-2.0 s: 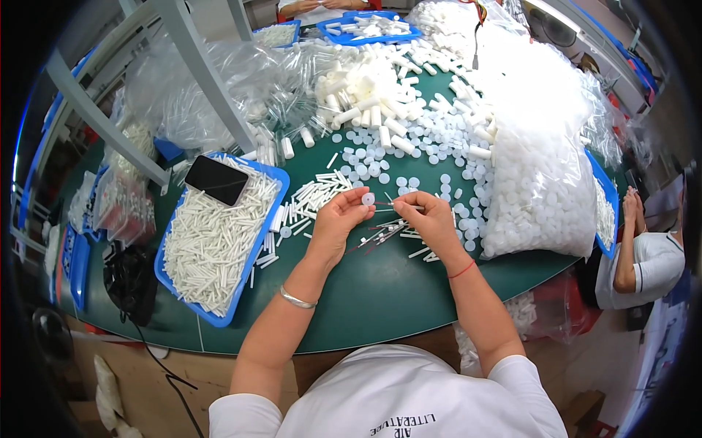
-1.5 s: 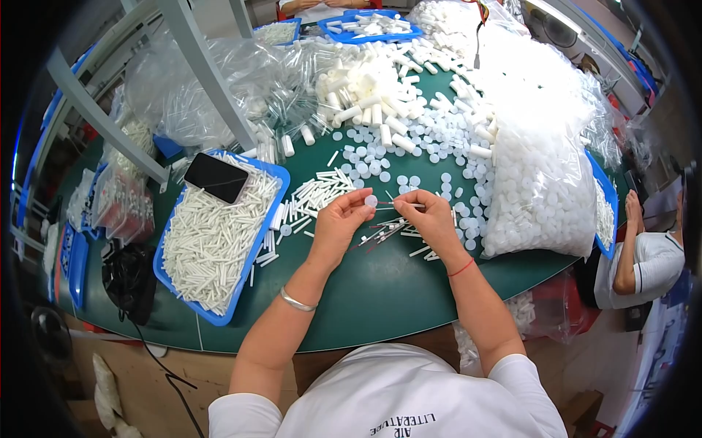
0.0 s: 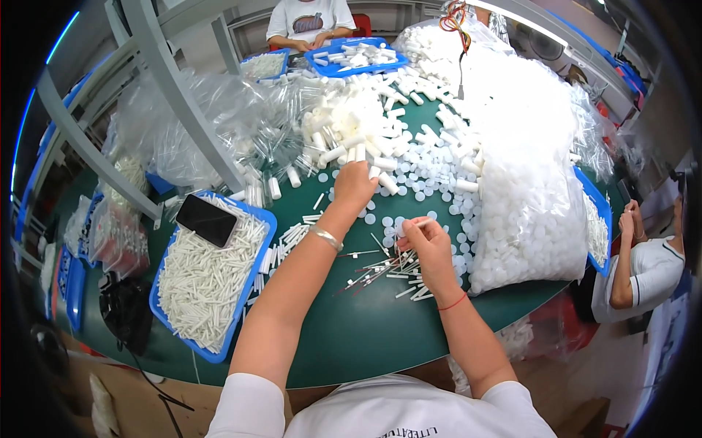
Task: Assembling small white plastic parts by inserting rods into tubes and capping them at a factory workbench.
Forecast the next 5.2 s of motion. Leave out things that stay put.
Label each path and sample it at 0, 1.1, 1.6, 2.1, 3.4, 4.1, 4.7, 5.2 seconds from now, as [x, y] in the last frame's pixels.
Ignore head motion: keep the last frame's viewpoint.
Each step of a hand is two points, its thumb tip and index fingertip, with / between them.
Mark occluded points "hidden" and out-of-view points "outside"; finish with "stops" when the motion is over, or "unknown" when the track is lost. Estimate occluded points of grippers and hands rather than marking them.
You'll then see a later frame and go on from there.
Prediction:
white cylinder: hidden [359, 263] [359, 265] [369, 249] [364, 272] [361, 287] [385, 340] hidden
clear plastic tube: hidden hidden hidden hidden [363, 274] [361, 287] [385, 340] hidden
white cylinder: [387, 183] [395, 204] stops
left hand: [375, 177]/[368, 169] [356, 251]/[364, 256] [360, 265]/[353, 247] [263, 202]/[253, 188] [360, 262]/[369, 274] [359, 267]/[368, 291] [379, 306]/[402, 332] [321, 263]/[321, 256]
right hand: [404, 224]/[404, 229] [376, 256]/[380, 250] [372, 278]/[359, 254] [371, 260]/[373, 244] [367, 276]/[359, 259] [367, 270]/[344, 261] [391, 358]/[386, 319] [474, 381]/[487, 368]

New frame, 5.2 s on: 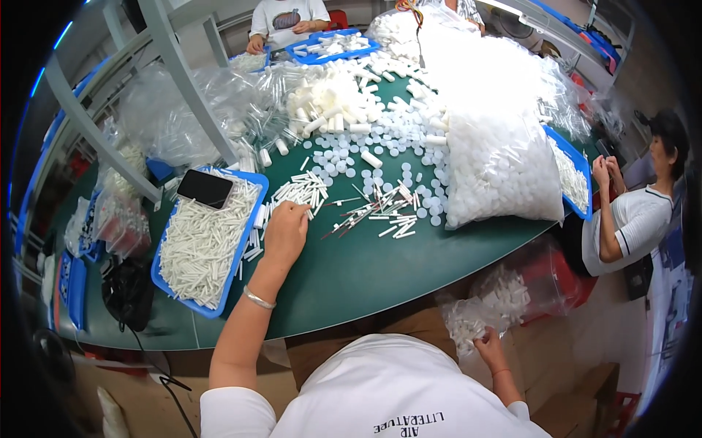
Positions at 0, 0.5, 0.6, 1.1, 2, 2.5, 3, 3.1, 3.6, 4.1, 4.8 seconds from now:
thin wire with leads: [342, 201] [342, 201] [341, 203] [348, 195] [341, 209] [363, 178] [352, 192] [352, 192] [350, 191] [351, 201] hidden
thin white sleeve rod: hidden hidden hidden [337, 211] [337, 210] [367, 177] [369, 191] [369, 192] [370, 190] [361, 198] hidden
translucent round cap: hidden hidden hidden hidden hidden hidden [332, 188] [331, 188] [335, 192] [345, 200] [378, 169]
left hand: [309, 216]/[308, 210] [311, 212]/[311, 210] [314, 209]/[313, 208] [333, 219]/[335, 211] [338, 215]/[337, 213] [337, 179]/[334, 168] [333, 195]/[332, 180] [332, 194]/[332, 180] [336, 195]/[334, 185] [341, 199]/[344, 196] [371, 171]/[375, 163]
right hand: [474, 339]/[485, 326] [397, 235]/[396, 231] [359, 210]/[358, 206] [352, 181]/[350, 183] [343, 211]/[343, 207] [364, 180]/[363, 182] [357, 193]/[357, 190] [357, 194]/[357, 191] [361, 192]/[362, 189] [355, 201]/[355, 196] [385, 170]/[384, 176]

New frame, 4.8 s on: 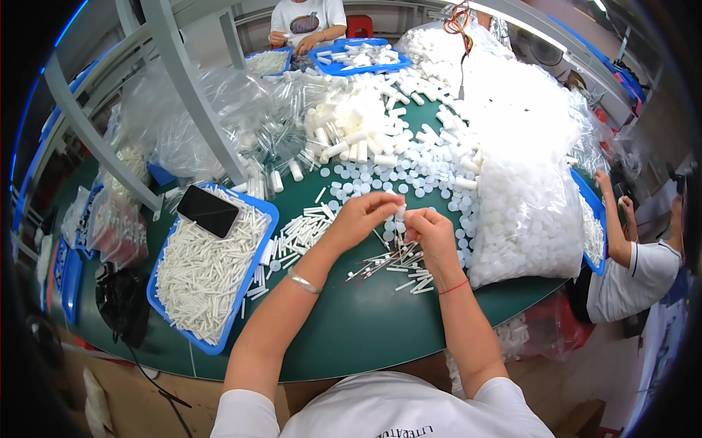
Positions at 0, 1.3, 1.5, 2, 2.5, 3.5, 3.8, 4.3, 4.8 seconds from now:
white cylinder: [392, 195] [355, 249] [356, 244] [367, 237] [372, 234] [354, 263] [359, 268] [360, 266] [351, 269]
clear plastic tube: hidden hidden hidden hidden [349, 230] [352, 263] [360, 268] [360, 266] [351, 269]
left hand: [394, 214]/[398, 204] [353, 246]/[351, 234] [361, 246]/[353, 231] [257, 178]/[254, 172] [357, 243]/[355, 227] [366, 261]/[351, 263] [357, 249]/[367, 260] [357, 254]/[365, 272] [348, 246]/[360, 267]
right hand: [409, 215]/[407, 221] [375, 248]/[369, 239] [366, 261]/[359, 242] [369, 244]/[371, 231] [376, 240]/[374, 223] [361, 272]/[353, 243] [363, 263]/[355, 250] [357, 272]/[342, 255] [358, 260]/[339, 254]

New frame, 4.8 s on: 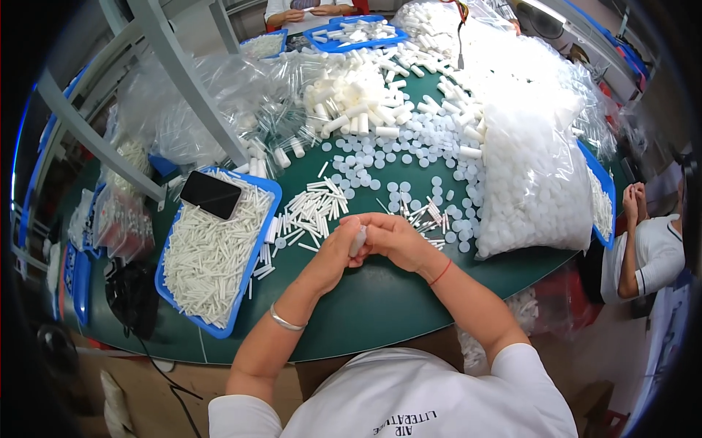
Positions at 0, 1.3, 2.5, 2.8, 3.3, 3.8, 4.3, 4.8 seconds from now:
white cylinder: [358, 242] [460, 326] hidden hidden hidden hidden hidden hidden
clear plastic tube: [358, 242] [460, 326] hidden hidden hidden hidden hidden hidden
thin white sleeve rod: hidden hidden [331, 237] [341, 241] [349, 234] [352, 233] [355, 242] [362, 241]
left hand: [354, 219]/[367, 239] [413, 285]/[422, 292] [317, 242]/[316, 240] [333, 245]/[332, 241] [347, 242]/[348, 228] [345, 237]/[351, 229] [348, 244]/[350, 237] [357, 247]/[357, 241]
right hand: [365, 232]/[345, 227] [450, 341]/[471, 305] [477, 341]/[478, 338] [417, 238]/[419, 234] [391, 207]/[390, 206] [365, 239]/[369, 231] [365, 243]/[364, 235] [368, 243]/[356, 224]

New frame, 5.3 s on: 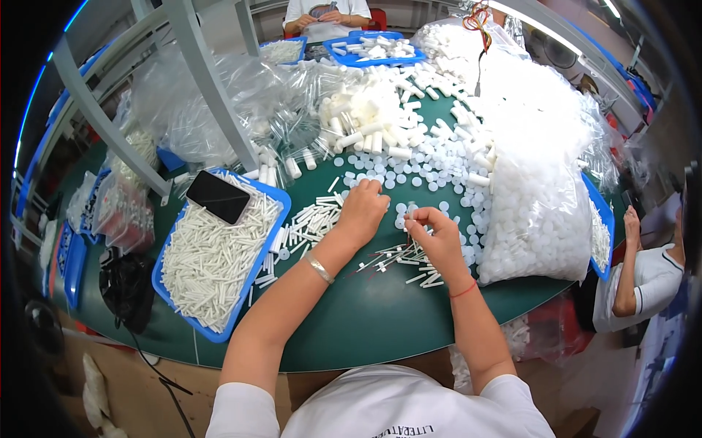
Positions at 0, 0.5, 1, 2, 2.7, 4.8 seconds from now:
thin white sleeve rod: [415, 218] [419, 217] [420, 216] [411, 224] [431, 202] hidden
translucent round cap: hidden [380, 219] [380, 223] [393, 227] [414, 215] hidden
left hand: [383, 209]/[389, 196] [385, 229]/[384, 212] [382, 230]/[382, 212] [393, 234]/[387, 222] [324, 155]/[319, 148] [364, 256]/[356, 243]
right hand: [408, 227]/[409, 222] [405, 223]/[403, 214] [406, 221]/[404, 211] [398, 225]/[394, 226] [420, 208]/[413, 212] [371, 270]/[366, 252]

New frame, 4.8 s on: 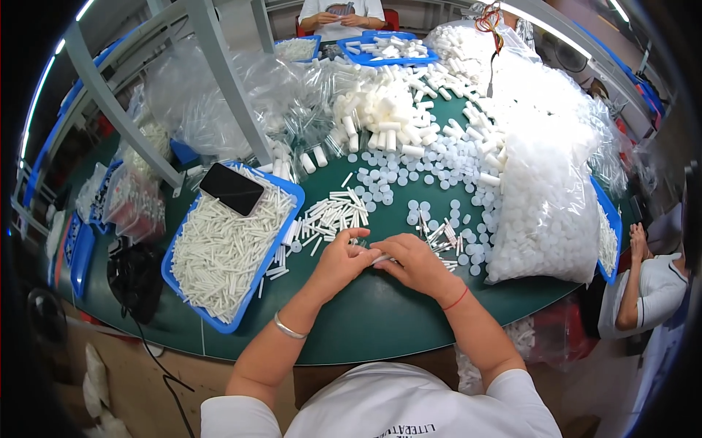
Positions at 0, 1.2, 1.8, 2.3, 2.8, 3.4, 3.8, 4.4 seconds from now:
white cylinder in clear tube: [380, 258] [382, 255] [383, 259] [373, 261] [464, 343] hidden hidden hidden
left hand: [374, 252]/[367, 239] [375, 243]/[385, 259] [377, 246]/[382, 276] [369, 234]/[387, 261] [425, 306]/[430, 317] [351, 234]/[350, 231] [350, 232]/[346, 227] [352, 223]/[353, 212]
right hand: [381, 265]/[376, 247] [383, 267]/[379, 250] [379, 263]/[359, 252] [383, 250]/[373, 221] [447, 360]/[475, 323] [480, 361]/[485, 351] [423, 252]/[422, 247] [405, 229]/[407, 223]

